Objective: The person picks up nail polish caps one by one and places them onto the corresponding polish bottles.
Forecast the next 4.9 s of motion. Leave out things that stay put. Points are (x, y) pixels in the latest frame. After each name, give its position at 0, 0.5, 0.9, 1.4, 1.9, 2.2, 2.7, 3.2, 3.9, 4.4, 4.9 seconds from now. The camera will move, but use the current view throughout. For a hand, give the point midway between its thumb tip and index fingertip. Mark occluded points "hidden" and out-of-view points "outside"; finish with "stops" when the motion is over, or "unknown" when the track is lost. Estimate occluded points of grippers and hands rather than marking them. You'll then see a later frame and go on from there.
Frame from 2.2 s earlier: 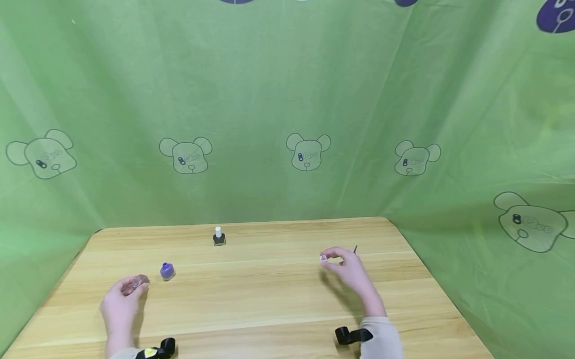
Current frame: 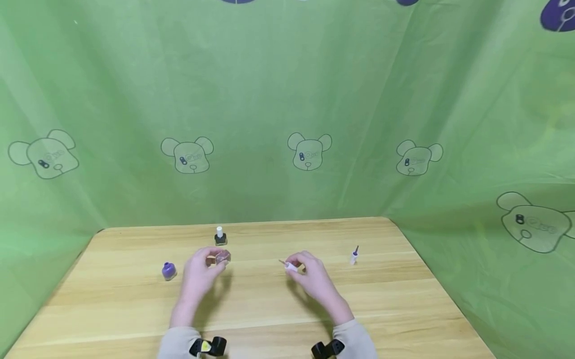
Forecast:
mauve pink nail polish bottle: (221, 256) (237, 262) (247, 265) (257, 270) (263, 273) (264, 273) (266, 274) stops
white cap with pink brush: (291, 266) (293, 265) (292, 264) (290, 265) (289, 268) (288, 269) (287, 270) (287, 271) (284, 273) (283, 273) (277, 266)
left hand: (241, 255) (256, 259) (268, 265) (276, 270) (282, 272) (283, 273) (285, 274) (286, 275) (290, 276) (290, 275) (287, 271)

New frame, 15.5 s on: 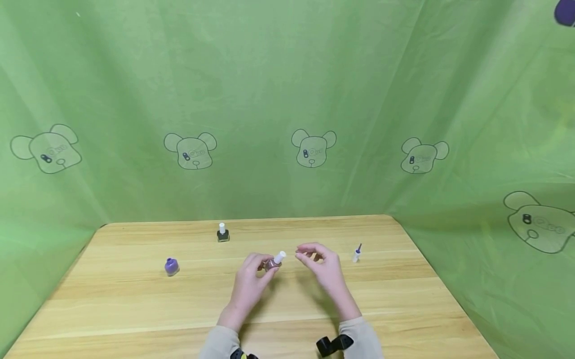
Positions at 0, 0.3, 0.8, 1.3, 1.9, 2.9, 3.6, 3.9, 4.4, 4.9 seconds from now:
mauve pink nail polish bottle: (272, 263) (267, 261) (259, 259) (258, 259) (256, 249) (260, 235) stops
white cap with pink brush: (280, 256) (274, 254) (263, 252) (260, 252) (257, 241) (261, 227) stops
left hand: (290, 263) (284, 260) (276, 258) (274, 256) (272, 246) (276, 233) stops
right hand: (311, 250) (325, 244) (356, 236) (382, 237) (383, 241) (373, 252) stops

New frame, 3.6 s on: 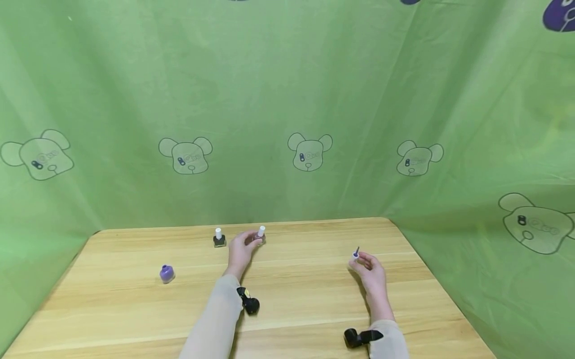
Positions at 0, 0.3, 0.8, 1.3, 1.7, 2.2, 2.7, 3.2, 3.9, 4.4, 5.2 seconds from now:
white cap with purple brush: (354, 258) (354, 258) (355, 257) (355, 257) (355, 257) (355, 256) (355, 257) (355, 256) (348, 252) (336, 249) (318, 252)
left hand: (275, 235) (274, 235) (273, 234) (271, 234) (268, 235) (263, 242) (250, 247) (224, 250) (185, 254) (178, 260) (183, 268)
right hand: (368, 256) (368, 257) (367, 257) (367, 256) (366, 256) (367, 256) (367, 256) (366, 255) (359, 250) (348, 248) (330, 251)

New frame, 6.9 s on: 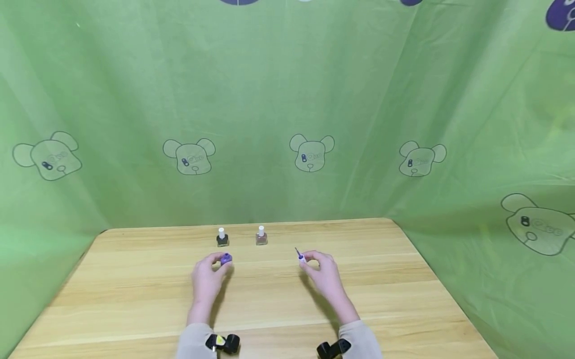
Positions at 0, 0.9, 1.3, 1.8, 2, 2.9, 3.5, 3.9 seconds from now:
purple nail polish bottle: (226, 259) (260, 264) (270, 266) (275, 269) (277, 270) (280, 271) (283, 274) (285, 275)
white cap with purple brush: (302, 259) (304, 260) (306, 261) (304, 265) (304, 266) (302, 269) (301, 271) (298, 272)
left hand: (244, 257) (278, 262) (287, 265) (293, 268) (294, 268) (297, 271) (300, 272) (304, 273)
right hand: (314, 258) (315, 259) (315, 260) (315, 266) (315, 267) (314, 270) stops

